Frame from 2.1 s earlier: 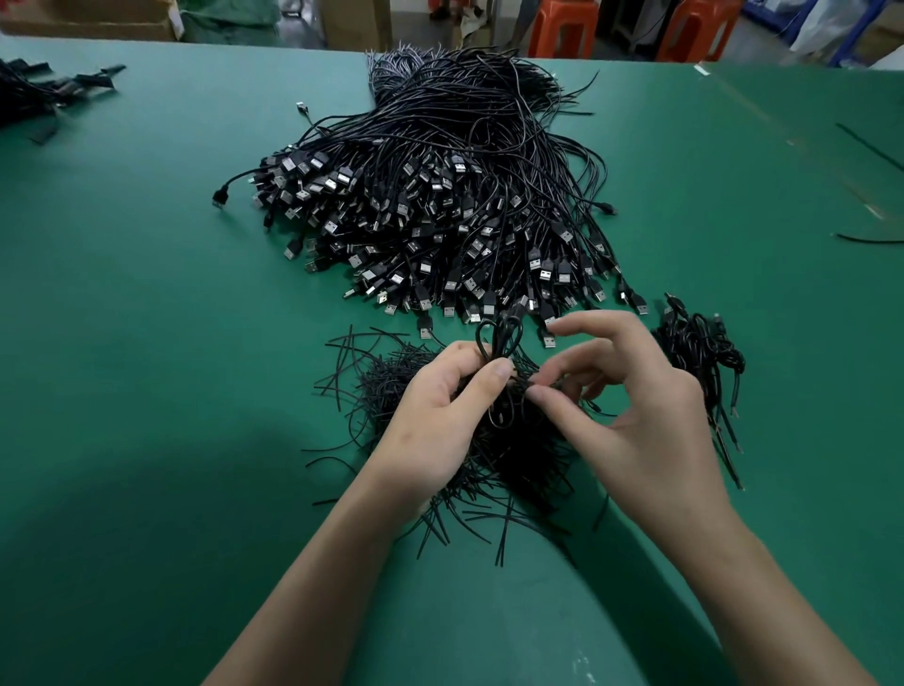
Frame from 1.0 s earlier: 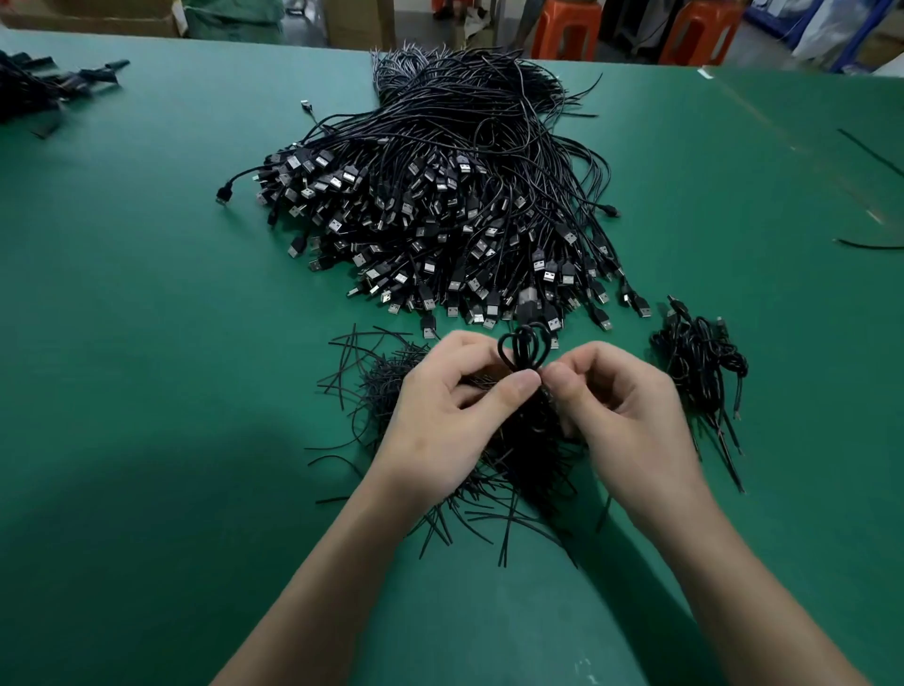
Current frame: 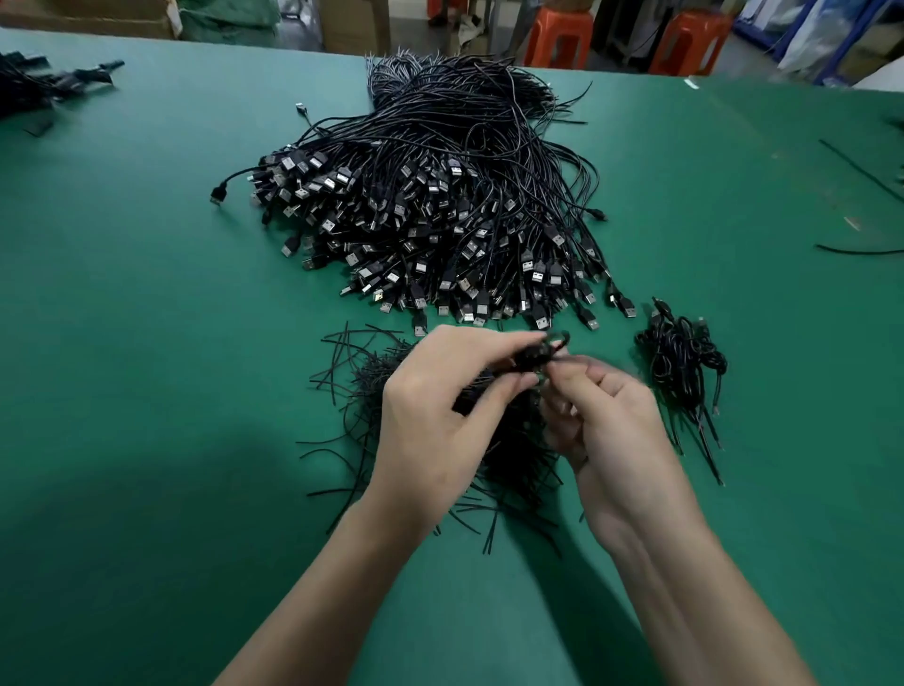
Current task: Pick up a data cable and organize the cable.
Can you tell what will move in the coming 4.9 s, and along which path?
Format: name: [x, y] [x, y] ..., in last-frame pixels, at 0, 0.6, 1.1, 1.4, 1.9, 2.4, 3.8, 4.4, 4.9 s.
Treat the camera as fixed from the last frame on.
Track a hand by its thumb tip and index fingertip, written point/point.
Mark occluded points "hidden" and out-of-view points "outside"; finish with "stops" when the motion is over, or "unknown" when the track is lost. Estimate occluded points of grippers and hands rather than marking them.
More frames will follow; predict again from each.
black USB cable: [534, 355] [528, 342] [528, 381] [525, 358] [566, 379] [706, 305] [724, 344] stops
black USB cable: hidden hidden hidden hidden hidden hidden [462, 204] [544, 313] [560, 341]
left hand: [519, 369]/[531, 327] [518, 368]/[489, 283] [497, 356]/[530, 356] [521, 377]/[515, 311] [524, 361]/[562, 354] [468, 179]/[467, 175] [458, 210]/[444, 221] [576, 454]/[537, 446] [554, 331]/[546, 324]
right hand: [543, 351]/[551, 385] [539, 339]/[562, 388] [539, 341]/[541, 378] [533, 359]/[549, 397] [572, 340]/[537, 361] [685, 308]/[703, 298] [575, 299]/[581, 319] [560, 273]/[507, 304] [563, 318]/[608, 387]

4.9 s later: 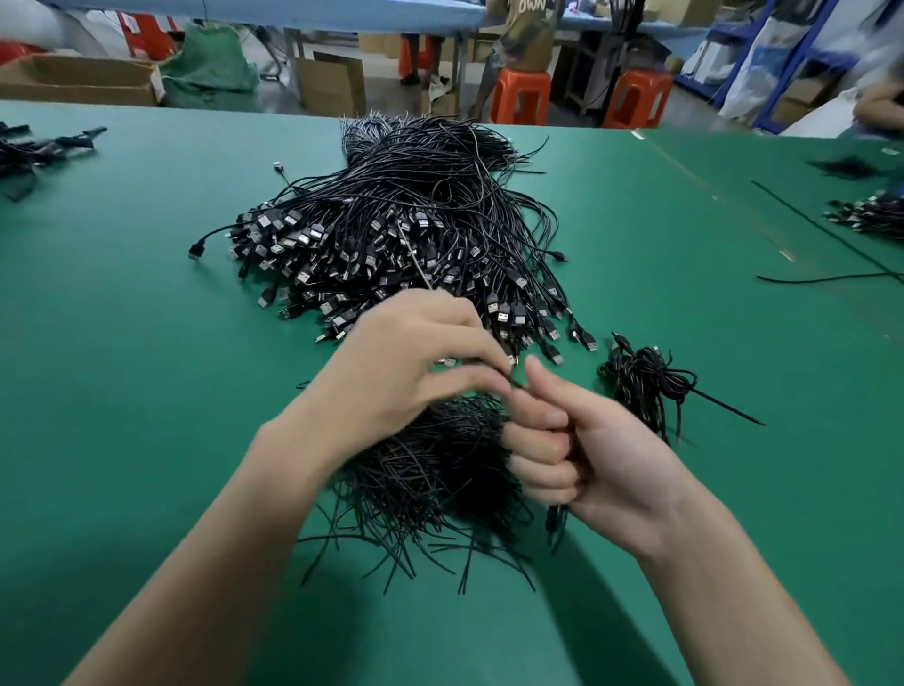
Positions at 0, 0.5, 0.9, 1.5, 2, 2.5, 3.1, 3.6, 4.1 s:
black USB cable: [514, 382] [579, 361] [592, 351] [600, 331] [570, 311] [537, 376] [525, 364] [534, 390] [503, 373]
left hand: [508, 372]/[503, 366] [533, 413]/[545, 448] [526, 329]/[514, 346] [517, 341]/[516, 370] [507, 335]/[527, 353] [490, 298]/[507, 329] [509, 340]/[490, 345] [511, 329]/[516, 343] [515, 317]/[503, 332]
right hand: [514, 360]/[558, 423] [602, 252]/[560, 219] [595, 269]/[548, 259] [602, 278]/[564, 273] [579, 235]/[529, 235] [509, 323]/[478, 363] [513, 355]/[497, 402] [511, 347]/[482, 395] [517, 337]/[512, 367]

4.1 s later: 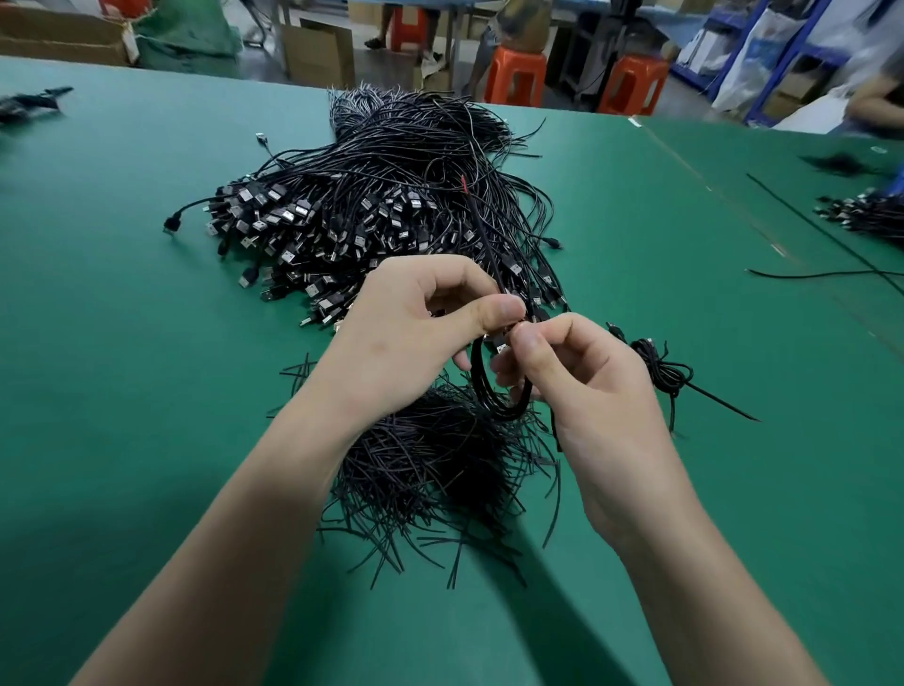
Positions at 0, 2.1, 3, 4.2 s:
black USB cable: [503, 365] [594, 338] [536, 340] [537, 342]
left hand: [517, 306]/[504, 321] [556, 331]/[588, 324] [546, 303]/[532, 360] [447, 402]/[432, 399]
right hand: [519, 327]/[512, 359] [593, 304]/[562, 313] [530, 328]/[520, 375] [536, 351]/[537, 408]

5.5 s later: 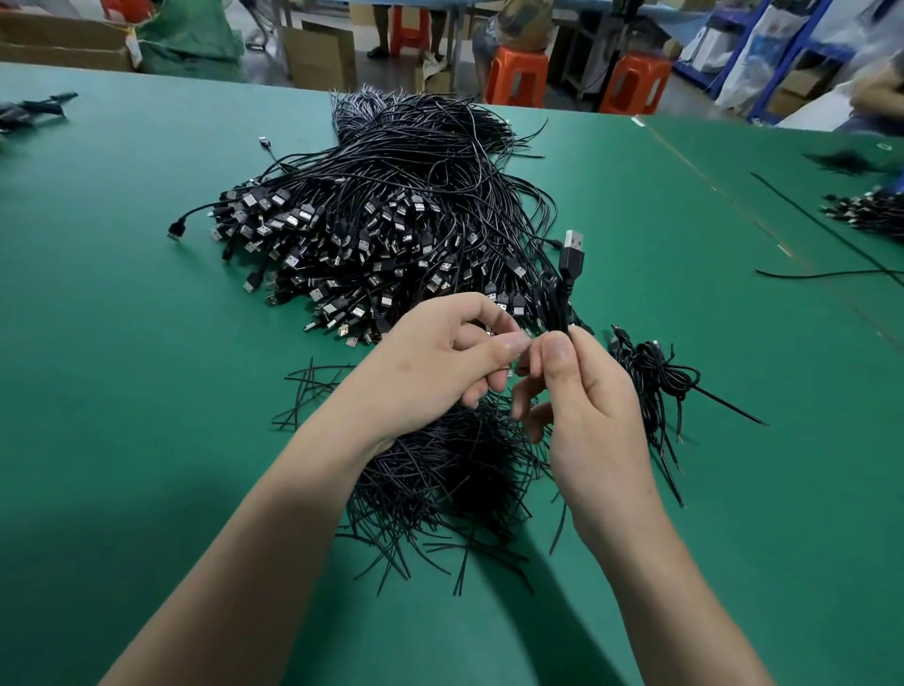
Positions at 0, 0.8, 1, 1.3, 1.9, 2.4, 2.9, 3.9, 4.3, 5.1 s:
black USB cable: [558, 328] [574, 339] [551, 353] [547, 348] [547, 355] [546, 363] [539, 354] [544, 379] [564, 343] [559, 370]
black twist tie: [531, 341] [495, 336] [496, 331] [537, 352] [547, 358] [564, 347] [555, 335] [553, 370] [579, 337] [566, 343]
left hand: [514, 338]/[512, 349] [483, 332]/[487, 335] [485, 323]/[488, 337] [521, 350]/[528, 369] [530, 360]/[533, 362] [555, 360]/[563, 362] [548, 330]/[562, 354] [561, 367]/[560, 401] [565, 334]/[539, 360] [551, 341]/[559, 340]
right hand: [550, 338]/[531, 382] [571, 345]/[541, 384] [548, 362]/[524, 408] [544, 354]/[545, 406] [544, 356]/[523, 406] [537, 361]/[540, 439] [550, 357]/[509, 412] [554, 369]/[565, 375] [584, 333]/[590, 345] [567, 340]/[560, 353]

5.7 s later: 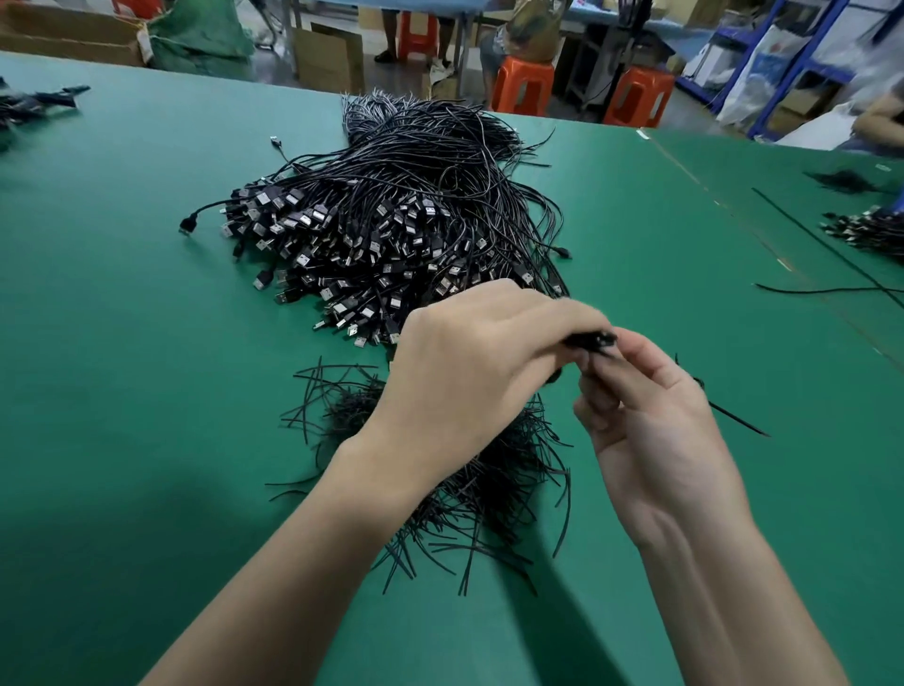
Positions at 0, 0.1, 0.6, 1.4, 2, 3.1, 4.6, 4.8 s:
black USB cable: [586, 342] [596, 350] [582, 354] [594, 360] [596, 383] [648, 369] hidden [660, 379]
black USB cable: hidden hidden hidden hidden hidden [448, 268] [596, 358] [587, 404]
left hand: [568, 332]/[596, 307] [563, 331]/[600, 315] [587, 374]/[561, 321] [563, 331]/[582, 341] [564, 366]/[595, 358] [448, 282]/[446, 246] [515, 393]/[523, 383] [517, 329]/[549, 282]
right hand: [584, 341]/[587, 342] [594, 339]/[600, 331] [602, 336]/[602, 341] [599, 353]/[588, 345] [586, 377]/[577, 369] [642, 375]/[656, 344] [590, 305]/[579, 346] [559, 327]/[569, 386]

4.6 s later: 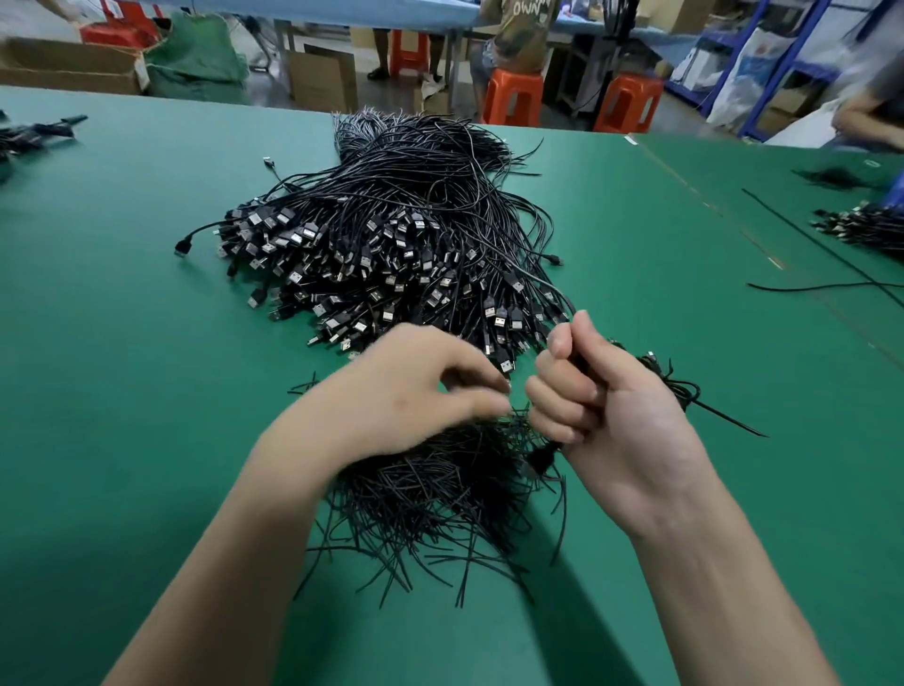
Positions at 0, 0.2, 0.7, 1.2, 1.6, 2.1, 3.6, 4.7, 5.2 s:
black USB cable: [579, 365] [568, 412] [598, 375] [537, 403] [615, 351] [557, 378] [500, 402] [614, 341] [530, 339]
left hand: [503, 402]/[512, 391] [501, 339]/[531, 292] [546, 382]/[545, 404] [525, 312]/[509, 330] [548, 375]/[543, 406] [520, 322]/[549, 330] [513, 357]/[498, 370] [577, 383]/[571, 372] [572, 330]/[531, 370]
right hand: [571, 313]/[561, 354] [538, 336]/[550, 395] [633, 265]/[570, 253] [535, 348]/[467, 428] [630, 296]/[570, 291] [559, 330]/[505, 359] [508, 378]/[502, 400] [616, 310]/[573, 335] [523, 377]/[512, 383]

